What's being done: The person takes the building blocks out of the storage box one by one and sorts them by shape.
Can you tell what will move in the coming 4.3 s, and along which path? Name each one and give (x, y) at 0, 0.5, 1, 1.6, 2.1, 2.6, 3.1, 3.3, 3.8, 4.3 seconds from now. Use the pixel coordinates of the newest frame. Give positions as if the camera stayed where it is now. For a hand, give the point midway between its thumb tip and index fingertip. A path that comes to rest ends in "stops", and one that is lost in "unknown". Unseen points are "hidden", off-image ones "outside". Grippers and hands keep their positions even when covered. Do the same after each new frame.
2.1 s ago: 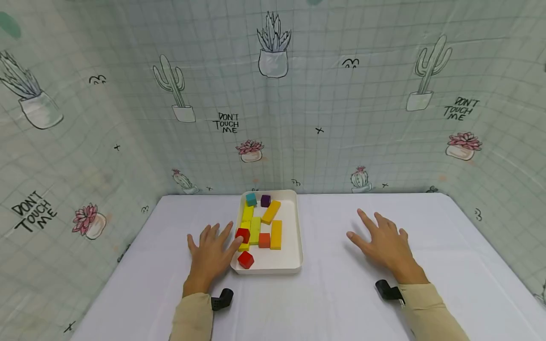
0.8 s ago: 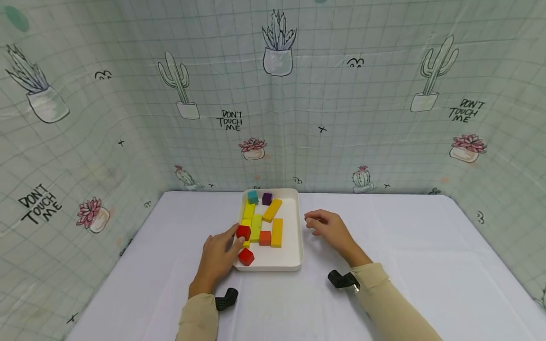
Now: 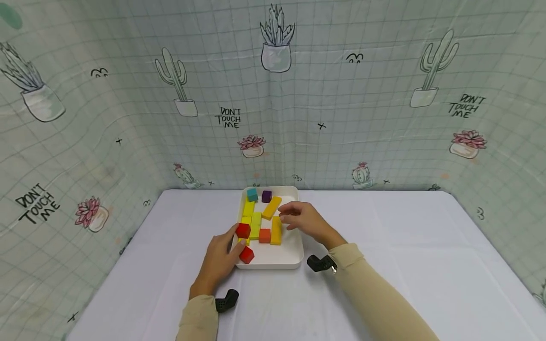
orange cube block: (264, 236) (264, 236) (264, 236) (264, 236) (265, 236) (265, 236) (265, 234) (265, 229) (271, 222) (275, 216)
right hand: (282, 214) (269, 223) (268, 228) (268, 231) (268, 232) (268, 235) (268, 231) (268, 226) (273, 219) (277, 213)

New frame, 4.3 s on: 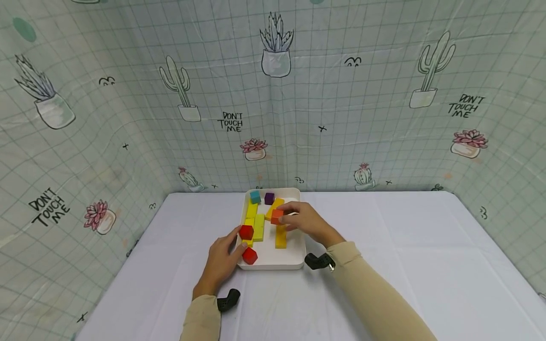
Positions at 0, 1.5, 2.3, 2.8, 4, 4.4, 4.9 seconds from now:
orange cube block: (277, 217) (301, 212) (319, 211) (324, 215) (321, 217) stops
right hand: (279, 214) (304, 207) (323, 208) (328, 211) stops

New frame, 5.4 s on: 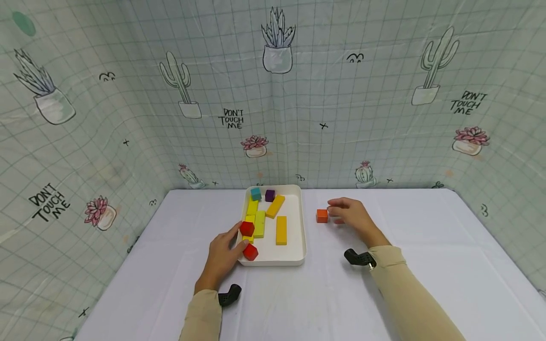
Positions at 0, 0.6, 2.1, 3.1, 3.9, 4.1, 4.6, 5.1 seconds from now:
right hand: (330, 206) (310, 206) (274, 211) (258, 217) (252, 222) (252, 223) stops

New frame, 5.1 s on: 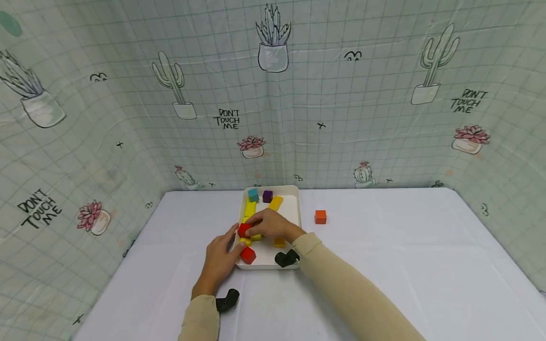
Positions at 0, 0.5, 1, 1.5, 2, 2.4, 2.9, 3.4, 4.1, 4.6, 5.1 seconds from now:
red cube block: (245, 230) (247, 224) (255, 219) (264, 217) (274, 214) (283, 211) (293, 207) (303, 205) (311, 203) (317, 204) (324, 206)
right hand: (247, 228) (251, 222) (258, 217) (267, 214) (278, 210) (287, 206) (297, 203) (306, 200) (315, 198) (321, 199) (329, 202)

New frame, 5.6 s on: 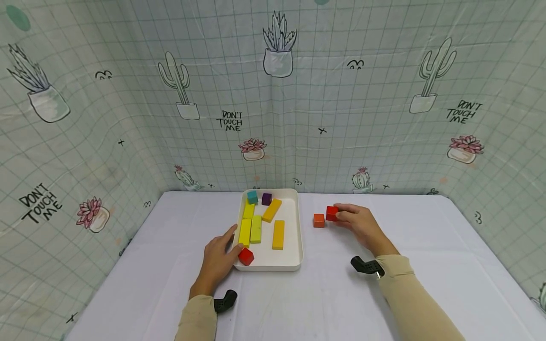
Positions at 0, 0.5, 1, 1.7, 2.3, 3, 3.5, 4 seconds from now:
red cube block: (332, 213) (333, 217) (329, 220) (328, 221) stops
right hand: (337, 209) (337, 212) (334, 214) (333, 214) (332, 217) (331, 216) (334, 210) (308, 207)

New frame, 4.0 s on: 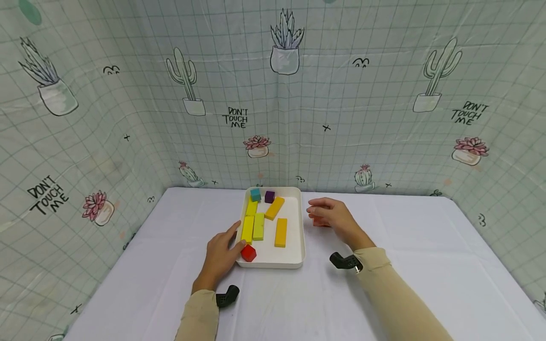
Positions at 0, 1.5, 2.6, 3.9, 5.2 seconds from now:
red cube block: (248, 253) (248, 253) (248, 253) (247, 255) (267, 234)
right hand: (312, 206) (258, 233) (252, 244) (251, 252) (270, 228)

